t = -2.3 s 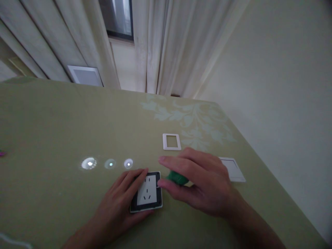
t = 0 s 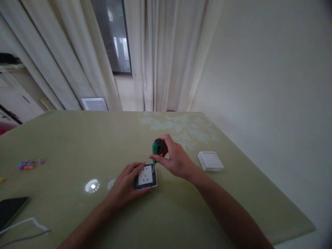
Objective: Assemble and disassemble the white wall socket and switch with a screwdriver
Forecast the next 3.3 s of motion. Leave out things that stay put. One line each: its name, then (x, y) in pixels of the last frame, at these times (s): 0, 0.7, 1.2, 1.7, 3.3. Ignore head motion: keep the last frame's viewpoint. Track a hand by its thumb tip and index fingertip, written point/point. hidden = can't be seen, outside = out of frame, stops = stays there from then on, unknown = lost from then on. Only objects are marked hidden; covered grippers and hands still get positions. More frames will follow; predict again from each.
green-handled screwdriver: (156, 155) (166, 175) (159, 184) (157, 186) (186, 162)
left hand: (146, 185)/(146, 164) (152, 199)/(148, 176) (149, 206)/(145, 181) (148, 207)/(145, 181) (158, 154)/(156, 147)
right hand: (149, 157)/(154, 143) (165, 172)/(165, 160) (158, 187)/(152, 169) (151, 198)/(150, 170) (181, 151)/(179, 151)

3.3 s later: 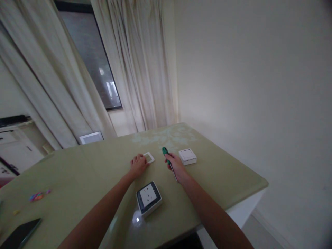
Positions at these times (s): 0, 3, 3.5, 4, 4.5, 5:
green-handled screwdriver: (170, 163) hidden hidden (185, 150) (185, 146) (195, 149)
white wall socket: (148, 198) (148, 198) (148, 198) (148, 198) (173, 160) (139, 187)
white square cover frame: (148, 158) (172, 158) (172, 158) (172, 158) (174, 158) (156, 157)

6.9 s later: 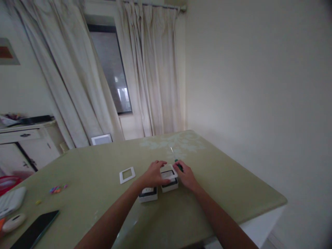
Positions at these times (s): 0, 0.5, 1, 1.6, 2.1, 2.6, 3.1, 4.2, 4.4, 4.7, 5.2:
green-handled screwdriver: (176, 161) (180, 158) (170, 167) (172, 165) (169, 157) (148, 153) (148, 157) (143, 160) (145, 158) stops
white wall socket: (148, 193) (148, 193) (148, 193) (148, 193) (149, 192) (143, 188) stops
white wall switch: (169, 180) (169, 180) (167, 181) (170, 176) (170, 171) (170, 171) (170, 171) hidden hidden hidden hidden
white square cover frame: (168, 174) (160, 163) stops
left hand: (168, 174)/(166, 165) (158, 163)/(156, 158) (138, 174)/(136, 168) (137, 179)/(139, 171) (151, 205)/(153, 180) (143, 200)/(145, 176) stops
right hand: (174, 164)/(174, 167) (176, 160)/(176, 164) (167, 175)/(168, 173) (167, 179)/(170, 173) (167, 161)/(164, 153) (147, 151)/(148, 147) (147, 158)/(146, 153) (142, 158)/(144, 162) (142, 158)/(146, 160) (144, 159)/(144, 162) (145, 158)/(145, 160)

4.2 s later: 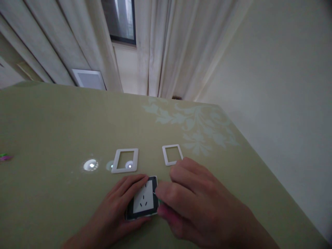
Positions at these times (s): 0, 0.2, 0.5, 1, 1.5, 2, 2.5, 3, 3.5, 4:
green-handled screwdriver: (160, 197) (167, 192) (166, 197) (167, 193) (163, 190) (166, 198) (167, 190) (165, 197) (168, 184) (166, 185)
right hand: (161, 203)/(161, 200) (160, 195)/(166, 190) (164, 200)/(161, 198) (167, 195)/(165, 191) (168, 188)/(168, 190) (164, 199)/(161, 193) (160, 199)/(167, 193) (169, 197)/(164, 192) (169, 186)/(166, 181) (167, 191)/(161, 178)

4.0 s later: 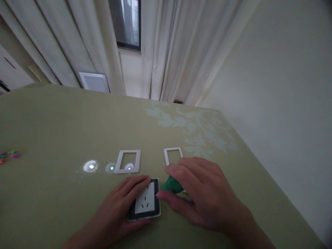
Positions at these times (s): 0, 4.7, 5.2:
green-handled screwdriver: (169, 185) (144, 201) (145, 200)
white wall socket: (145, 199) hidden (142, 215)
right hand: (170, 191)/(164, 179) (138, 207)/(143, 204) (138, 196)/(127, 189)

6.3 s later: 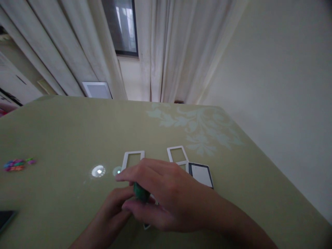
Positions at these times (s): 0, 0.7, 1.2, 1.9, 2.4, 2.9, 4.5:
green-handled screwdriver: (141, 193) (134, 193) (153, 175) (162, 168) (161, 168) (157, 196) (156, 188)
white wall socket: (151, 205) (151, 203) (152, 202) (151, 203) (147, 203) (144, 204) hidden
left hand: (137, 202)/(139, 196) (141, 205)/(143, 192) (157, 223)/(152, 178) (144, 218)/(149, 177) unknown
right hand: (125, 209)/(116, 184) (122, 217)/(112, 180) (138, 188)/(133, 155) (152, 176)/(144, 150) (151, 175)/(143, 151) (141, 205)/(133, 194) (143, 198)/(134, 174)

